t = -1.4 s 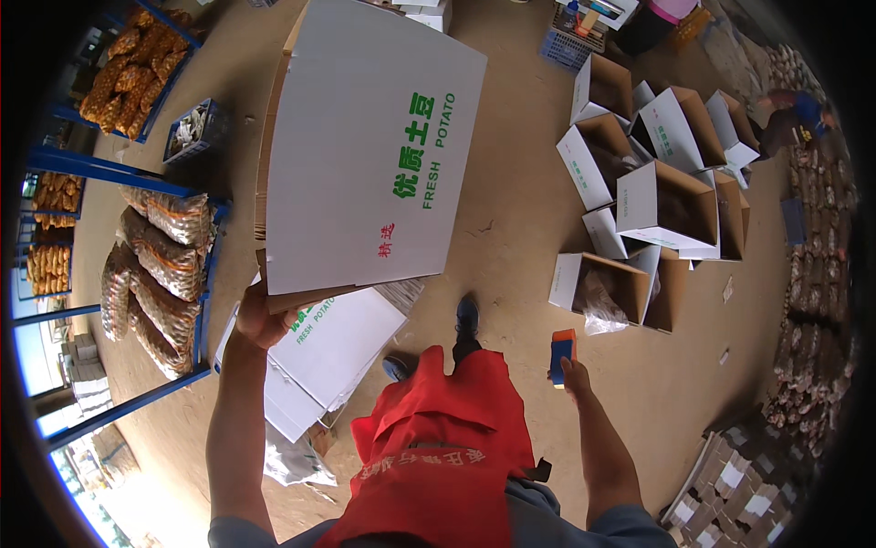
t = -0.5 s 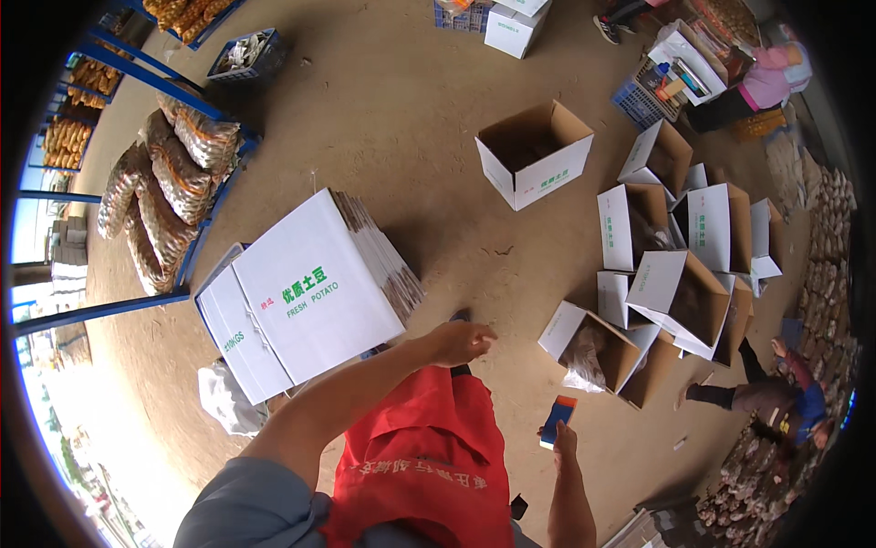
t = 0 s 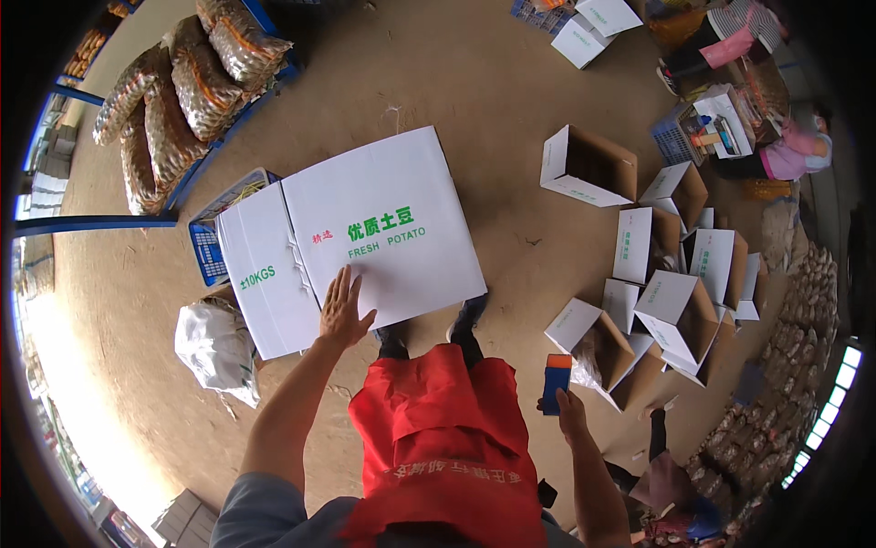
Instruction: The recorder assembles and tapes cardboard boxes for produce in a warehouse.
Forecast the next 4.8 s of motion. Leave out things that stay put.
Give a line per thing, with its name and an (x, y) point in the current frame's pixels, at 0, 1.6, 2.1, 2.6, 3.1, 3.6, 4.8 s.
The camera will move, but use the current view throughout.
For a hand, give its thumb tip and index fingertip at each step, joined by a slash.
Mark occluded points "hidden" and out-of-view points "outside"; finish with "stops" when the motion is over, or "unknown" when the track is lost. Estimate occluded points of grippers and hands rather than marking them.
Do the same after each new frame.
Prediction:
white cardboard potato box: (349, 240) (315, 361) (257, 332) (279, 315) (284, 309) (272, 316) (319, 285)
orange and blue tape dispenser: (556, 382) (380, 186) (383, 179) stops
left hand: (371, 312)/(359, 277) (367, 430)/(370, 404) (287, 336)/(291, 304) (320, 375)/(305, 347) (414, 423)/(410, 390) (391, 454)/(400, 431) (293, 349)/(267, 304)
right hand: (559, 389)/(547, 394) (391, 199)/(410, 188) (351, 309)/(358, 276) (355, 243)/(352, 206) (250, 225)/(264, 184) (236, 241)/(253, 209) (402, 164)/(416, 120)

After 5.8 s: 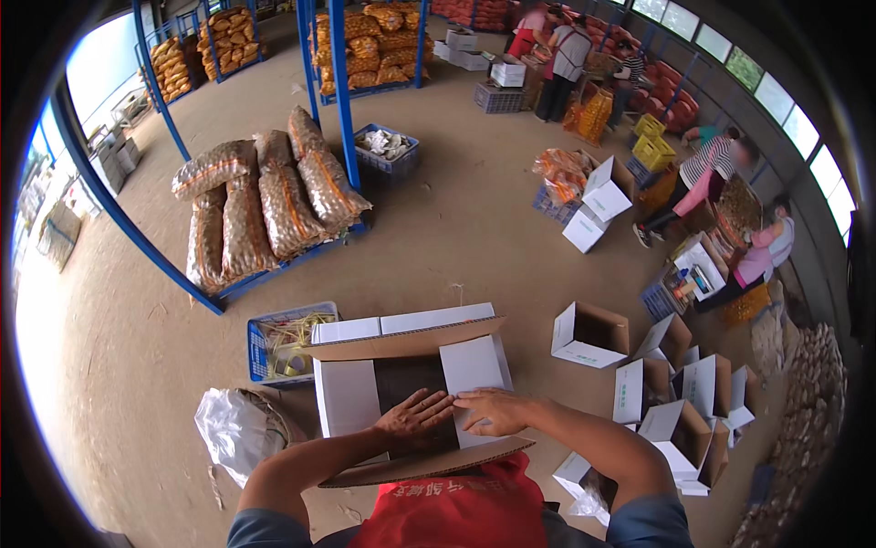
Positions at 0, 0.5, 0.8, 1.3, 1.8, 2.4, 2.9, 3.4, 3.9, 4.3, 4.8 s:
orange and blue tape dispenser: (459, 332) (459, 332) (459, 332) (459, 332) (459, 332) (459, 332) (456, 333) (467, 324) (467, 373) (413, 394) (413, 398)
left hand: (437, 438)/(451, 404) (416, 431)/(445, 405) (421, 437)/(434, 410) (366, 437)/(373, 412) (364, 397)/(353, 368) (383, 407)/(360, 373) (384, 411)/(360, 376) (386, 410)/(361, 376) (387, 405)/(375, 376) (385, 404)/(383, 385) (385, 405)/(382, 382)
right hand: (473, 432)/(466, 427) (420, 328)/(430, 327) (434, 410)/(432, 375) (426, 402)/(427, 374) (433, 406)/(427, 381) (468, 387)/(484, 354) (474, 346)/(471, 340) (466, 337)/(474, 344) (492, 391)/(473, 400) (434, 411)/(434, 419) (436, 413)/(439, 417)

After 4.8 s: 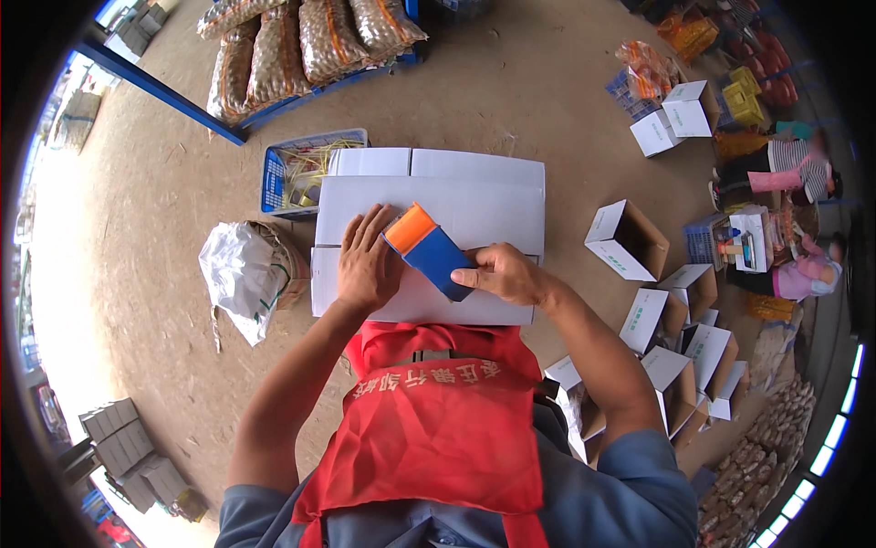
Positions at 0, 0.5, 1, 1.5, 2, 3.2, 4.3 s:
white cardboard potato box: (427, 249) (429, 250) (426, 250) (412, 252) (410, 255) (404, 256) (375, 264)
orange and blue tape dispenser: (430, 251) (435, 260) (456, 256) (420, 216) (415, 235) (405, 249) (412, 235)
left hand: (395, 253)/(397, 222) (391, 253)/(391, 223) (398, 257)/(398, 224) (401, 259)/(405, 219) (404, 271)/(397, 240) (379, 247)/(393, 254) (307, 239)/(323, 248)
right hand: (454, 277)/(456, 281) (463, 285)/(437, 282) (487, 256)/(467, 284) (452, 204)/(458, 246) (439, 226)/(452, 248) (429, 231)/(446, 256) (440, 228)/(462, 244)

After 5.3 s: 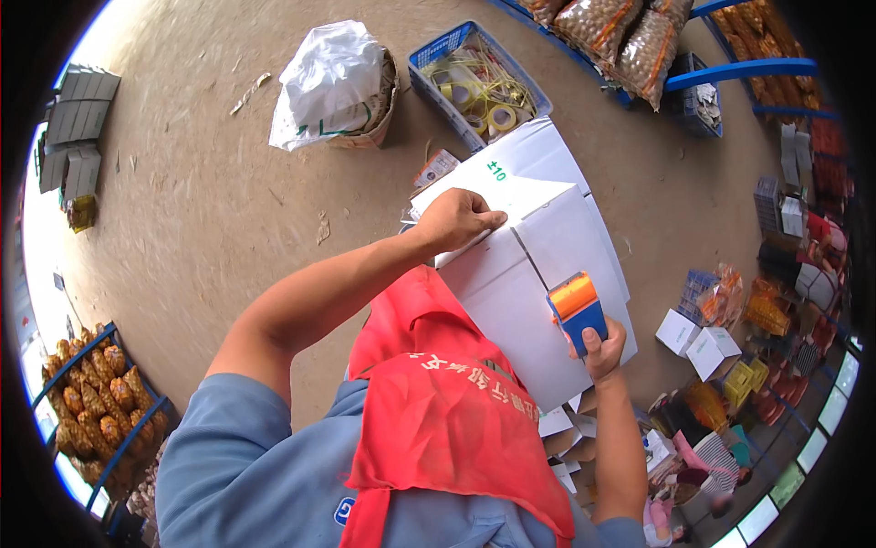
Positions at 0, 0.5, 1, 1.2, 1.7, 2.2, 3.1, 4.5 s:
white cardboard potato box: (527, 281) (529, 275) (532, 283) (533, 285) (528, 279) (511, 281) (498, 268) (506, 243)
orange and blue tape dispenser: (578, 312) (578, 314) (573, 332) (590, 362) (575, 350) (597, 402) (572, 392) hidden
left hand: (494, 220)/(477, 227) (501, 247)/(498, 224) (513, 293)/(542, 244) (511, 289)/(538, 241) (528, 327)/(559, 285) (507, 326)/(543, 287) (486, 301)/(536, 277) (502, 319)/(533, 296)
right hand: (586, 327)/(575, 332) (586, 330)/(575, 333) (582, 351)/(578, 355) (593, 373)/(591, 382) (579, 356)/(583, 376) (598, 409)/(598, 423) (579, 397)/(568, 395) (532, 355)/(532, 356)

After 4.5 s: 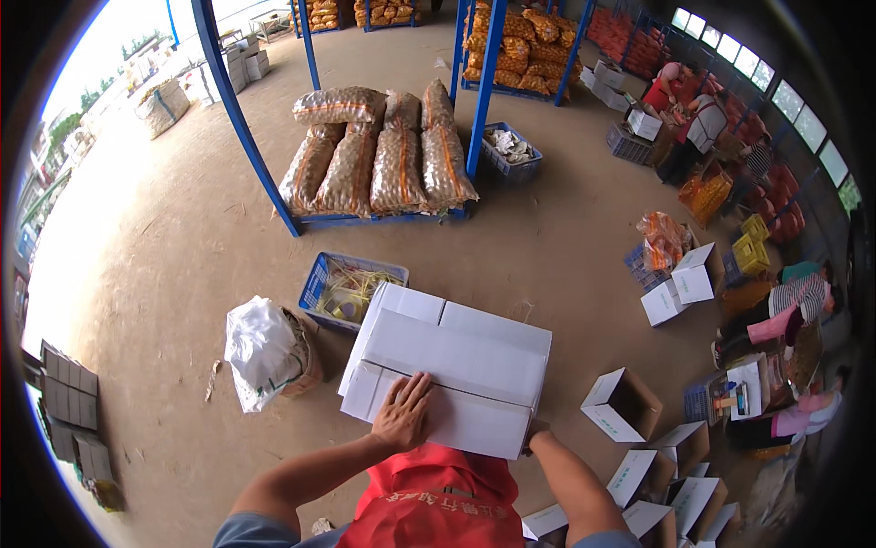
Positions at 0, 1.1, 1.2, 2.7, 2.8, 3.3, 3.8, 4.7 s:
white cardboard potato box: (445, 384) (455, 350) (456, 350) (600, 450) (589, 446) stops
white cardboard potato box: (458, 318) (458, 318) (458, 318) (458, 318) (458, 318) (458, 318) (441, 380) (417, 416)
orange and blue tape dispenser: hidden (601, 349) (603, 349) outside outside (570, 526) (542, 531) (508, 350)
left hand: (426, 420)/(430, 390) (341, 300)/(368, 305) (344, 302)/(369, 306) (602, 436)/(595, 435) (592, 462)/(587, 465) (442, 435)/(447, 419) (437, 446)/(449, 411) (408, 470)/(427, 458)
right hand: (520, 437)/(523, 438) (585, 375)/(570, 363) (588, 376)/(574, 364) outside outside (574, 529)/(556, 533) (549, 539)/(532, 543) (504, 364)/(512, 365)

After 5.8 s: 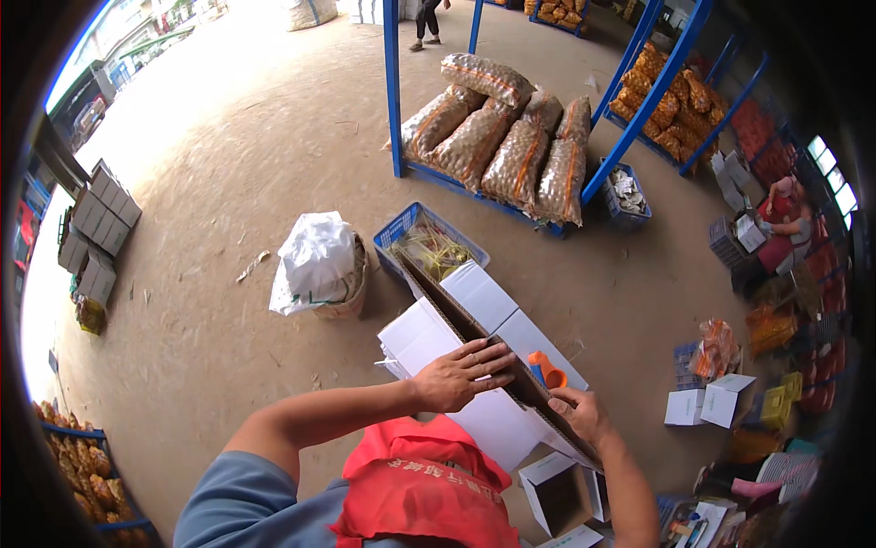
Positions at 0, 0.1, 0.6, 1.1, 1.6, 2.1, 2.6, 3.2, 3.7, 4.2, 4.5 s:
white cardboard potato box: (486, 363) (483, 358) (479, 370) (483, 367) (485, 367) (483, 368) (492, 380) (481, 375) (485, 377) (476, 385) (480, 384)
left hand: (474, 388)/(512, 375) (469, 398)/(501, 386) (451, 455)/(465, 450) (462, 447)/(476, 435) (441, 372)/(468, 320) (438, 357)/(470, 335) (445, 369)/(472, 339) (446, 388)/(482, 373) (459, 413)/(500, 417) (459, 405)/(489, 414) (419, 440)/(447, 432)
right hand: (548, 402)/(551, 391) (552, 398)/(562, 387) (539, 339)/(554, 334) (521, 318)/(540, 317) (521, 316)/(540, 320) (520, 317)/(540, 325) (583, 415)/(607, 399) (492, 450)/(498, 435) (500, 436)/(505, 432) (499, 401)/(517, 387) (499, 406)/(507, 405)

